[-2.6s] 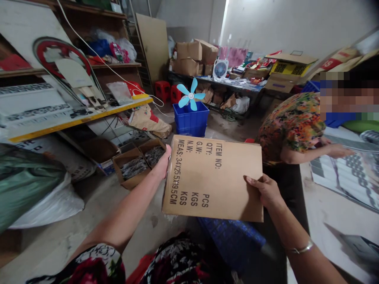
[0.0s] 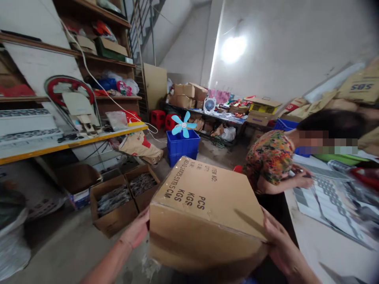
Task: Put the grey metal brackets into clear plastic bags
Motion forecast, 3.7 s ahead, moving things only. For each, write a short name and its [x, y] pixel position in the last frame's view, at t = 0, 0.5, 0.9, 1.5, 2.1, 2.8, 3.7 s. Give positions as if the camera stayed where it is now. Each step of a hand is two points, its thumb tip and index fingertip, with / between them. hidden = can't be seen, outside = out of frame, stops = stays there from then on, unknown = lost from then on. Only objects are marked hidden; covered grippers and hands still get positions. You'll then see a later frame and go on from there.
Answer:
printed cardboard box: [206, 217] [208, 233] [209, 240] [216, 225] [219, 224] [219, 225] [224, 225]
left hand: [151, 210]/[159, 203] [160, 230]/[166, 223] [162, 245]/[166, 234] [179, 226]/[181, 217] [177, 214]/[189, 220] [178, 225]/[182, 224] [166, 261]/[165, 268]

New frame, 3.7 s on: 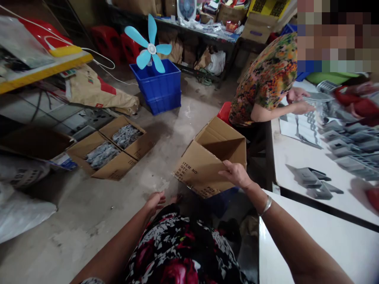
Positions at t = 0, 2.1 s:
printed cardboard box: [212, 158] [221, 172]
left hand: [165, 191]/[165, 194] [211, 201]/[212, 199]
right hand: [221, 170]/[224, 168] [256, 249]/[270, 241]

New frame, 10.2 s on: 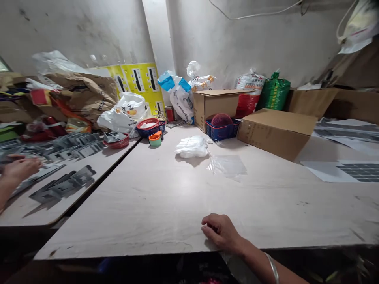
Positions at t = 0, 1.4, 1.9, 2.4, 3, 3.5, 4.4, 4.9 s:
stack of grey metal brackets: [65, 185] [65, 185] [65, 185] [74, 183] [107, 172] [145, 166] stops
single grey metal bracket: hidden hidden hidden hidden hidden [161, 168] [172, 178] [171, 173]
right hand: [205, 228]/[203, 228] [173, 230]/[174, 234] unknown

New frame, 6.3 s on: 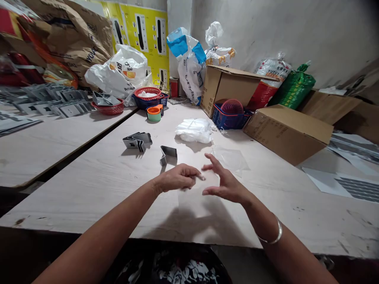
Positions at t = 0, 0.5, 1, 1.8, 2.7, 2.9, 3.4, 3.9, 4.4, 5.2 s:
single grey metal bracket: [168, 155] [168, 155] [168, 155] [168, 155] [165, 155] [166, 155] [200, 178] [197, 204] [208, 195] [189, 186]
clear plastic bag: [195, 192] [204, 196] [200, 175] [194, 168] [192, 169] [191, 168] [189, 173] [198, 179] [198, 178] [187, 170]
left hand: [195, 184]/[203, 179] [196, 194]/[193, 188] [196, 175]/[187, 177] [183, 179]/[183, 178] [179, 186]/[183, 179] [178, 186]/[182, 182] [181, 181]/[181, 183] [189, 182]/[188, 187] [197, 190]/[196, 195] [186, 184]/[179, 189]
right hand: [204, 191]/[205, 161] [212, 168]/[212, 169] [205, 183]/[211, 170] [198, 181]/[199, 184] [155, 165]/[165, 162] [161, 158]/[163, 159] [208, 168]/[203, 166] [208, 192]/[196, 193] [212, 185]/[205, 182] [205, 186]/[208, 176]

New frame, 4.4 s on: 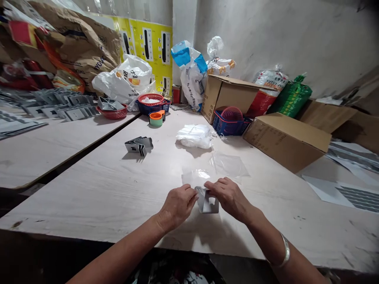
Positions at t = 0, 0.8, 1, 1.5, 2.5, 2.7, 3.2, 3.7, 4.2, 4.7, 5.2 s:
single grey metal bracket: [207, 201] [189, 191] [188, 191] [188, 192] [196, 189] [197, 187] [195, 197] [192, 196] [181, 201] [181, 198] [180, 196]
clear plastic bag: [198, 183] [187, 175] [187, 175] [186, 178] [193, 188] [194, 186] [194, 197] [191, 198] [179, 204] [180, 197] [178, 195]
left hand: [196, 195]/[196, 200] [186, 189]/[179, 193] [183, 188]/[176, 192] [183, 191]/[177, 196] [181, 184]/[178, 188] [183, 185]/[179, 191] [185, 187]/[184, 192] [179, 184]/[180, 190] [177, 191]/[175, 193] [177, 213]/[180, 213] [175, 212]/[179, 205]
right hand: [212, 191]/[205, 188] [205, 192]/[208, 182] [202, 198]/[205, 192] [200, 200]/[203, 201] [208, 193]/[205, 196] [211, 191]/[207, 196] [206, 197]/[202, 198] [207, 194]/[206, 197] [196, 210]/[192, 205] [187, 214]/[181, 211] [183, 207]/[181, 206]

